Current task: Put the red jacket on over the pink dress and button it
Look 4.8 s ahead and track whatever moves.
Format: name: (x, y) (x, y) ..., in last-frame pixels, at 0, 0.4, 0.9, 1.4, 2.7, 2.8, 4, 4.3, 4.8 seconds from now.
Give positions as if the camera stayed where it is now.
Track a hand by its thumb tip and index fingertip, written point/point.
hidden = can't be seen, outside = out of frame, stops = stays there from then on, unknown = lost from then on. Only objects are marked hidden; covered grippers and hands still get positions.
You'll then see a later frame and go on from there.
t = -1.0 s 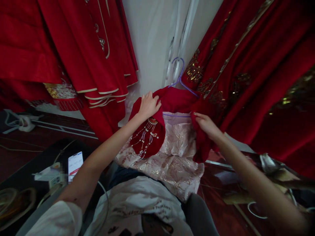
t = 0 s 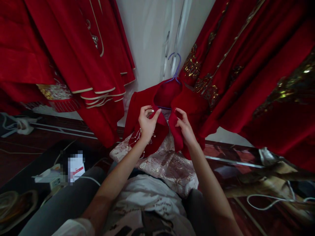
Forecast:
left hand: (159, 109)/(152, 108) (163, 114)/(165, 111) (166, 116)/(167, 116) (168, 114)/(166, 115) (161, 121)/(163, 117) (150, 124)/(150, 116) (152, 121)/(154, 117) (152, 121)/(153, 119) (154, 140)/(157, 133)
right hand: (176, 124)/(176, 110) (172, 122)/(170, 108) (173, 113)/(172, 109) (171, 112)/(171, 107) (176, 139)/(172, 128) (169, 139)/(164, 129) (156, 118)/(155, 116) (156, 117)/(155, 116) (170, 134)/(168, 134)

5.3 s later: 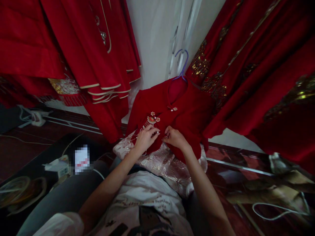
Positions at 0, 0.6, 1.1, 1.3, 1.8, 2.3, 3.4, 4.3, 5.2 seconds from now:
left hand: (158, 133)/(160, 132) (158, 134)/(158, 132) (158, 133)/(158, 131) (159, 134)/(158, 132) (161, 133)/(159, 132) (159, 133)/(158, 131) (159, 135)/(158, 132) (155, 117)/(156, 116) (173, 109)/(172, 106)
right hand: (165, 140)/(166, 134) (162, 132)/(163, 130) (161, 132)/(161, 130) (161, 132)/(161, 130) (162, 131)/(162, 129) (162, 131)/(162, 128) (166, 135)/(165, 132) (168, 135)/(169, 135) (178, 140)/(180, 139)

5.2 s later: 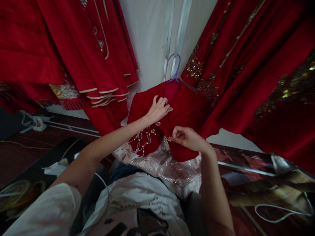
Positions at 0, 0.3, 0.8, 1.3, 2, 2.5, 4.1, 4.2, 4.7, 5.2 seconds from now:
red jacket with beaded clasps: (168, 118) (169, 119) (169, 118) (169, 119) (169, 118) (170, 102) (200, 144) stops
pink brocade dress: (162, 163) (162, 163) (162, 163) (162, 163) (162, 163) (162, 163) (161, 149) (162, 148) (164, 150) (164, 149)
left hand: (168, 110)/(167, 107) (168, 112)/(169, 109) (170, 109)/(170, 109) (170, 111)/(170, 110) (171, 109)/(168, 107) (152, 109)/(151, 110) (136, 113)/(136, 117) (141, 116)/(141, 118) (164, 119)/(161, 119) (151, 115)/(150, 116)
right hand: (173, 140)/(175, 139) (177, 140)/(179, 140) (175, 141)/(178, 141) (174, 140)/(177, 140) (171, 128)/(172, 122) (171, 101)/(184, 99) (199, 124)/(196, 125) (198, 124)/(195, 125) (209, 120)/(208, 121) (238, 117)/(242, 112)

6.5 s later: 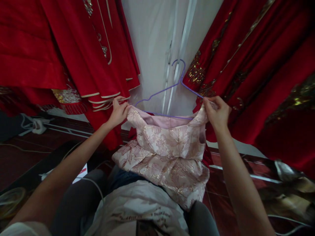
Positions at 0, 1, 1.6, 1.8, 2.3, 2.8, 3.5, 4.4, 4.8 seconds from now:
red jacket with beaded clasps: (207, 156) (207, 156) (130, 136) (130, 132) (131, 118) (147, 125) (154, 111) (169, 108) (169, 107)
pink brocade dress: (167, 154) (165, 157) (165, 157) (164, 156) (162, 162) (168, 161) (162, 160) stops
left hand: (131, 108)/(130, 108) (136, 99)/(136, 101) (137, 129)/(137, 125) unknown
right hand: (206, 99)/(206, 101) (206, 100)/(206, 101) (204, 101)/(202, 104) (204, 100)/(202, 104) (206, 99)/(206, 103) (192, 101)/(191, 108) (189, 102)/(188, 98) (201, 126)/(195, 120) (188, 134)/(185, 125)

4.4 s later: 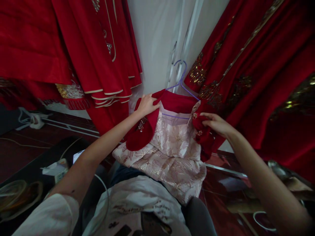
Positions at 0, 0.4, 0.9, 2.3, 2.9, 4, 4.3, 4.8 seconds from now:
red jacket with beaded clasps: (170, 106) (170, 106) (185, 106) (177, 104) (175, 105) (172, 112) (171, 121) (171, 121)
left hand: (160, 104)/(158, 104) (159, 104)/(156, 103) (160, 105)/(158, 104) (160, 99)/(157, 100) (158, 105)/(154, 104) (166, 114)/(166, 113) (170, 115)/(170, 113) (169, 116)/(170, 114)
right hand: (202, 124)/(195, 118) (188, 132)/(186, 124) (262, 123)/(244, 123) (200, 91)/(205, 88) (215, 116)/(216, 105) (182, 116)/(183, 112) (175, 115)/(174, 112) (175, 115)/(174, 112)

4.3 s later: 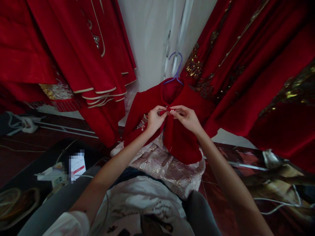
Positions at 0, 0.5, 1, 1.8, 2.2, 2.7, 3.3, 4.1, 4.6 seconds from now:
left hand: (167, 112)/(167, 110) (166, 114)/(167, 111) (169, 112)/(170, 110) (169, 112)/(170, 112) (167, 118)/(170, 122) (163, 121)/(164, 124) (158, 130)/(155, 129) (151, 127)/(153, 123) (150, 121)/(150, 117)
right hand: (172, 112)/(170, 109) (172, 111)/(170, 109) (174, 109)/(174, 105) (170, 115)/(172, 104) (178, 126)/(180, 118) (170, 129)/(171, 125) (175, 126)/(178, 122) (163, 124)/(164, 121) (158, 120)/(157, 119)

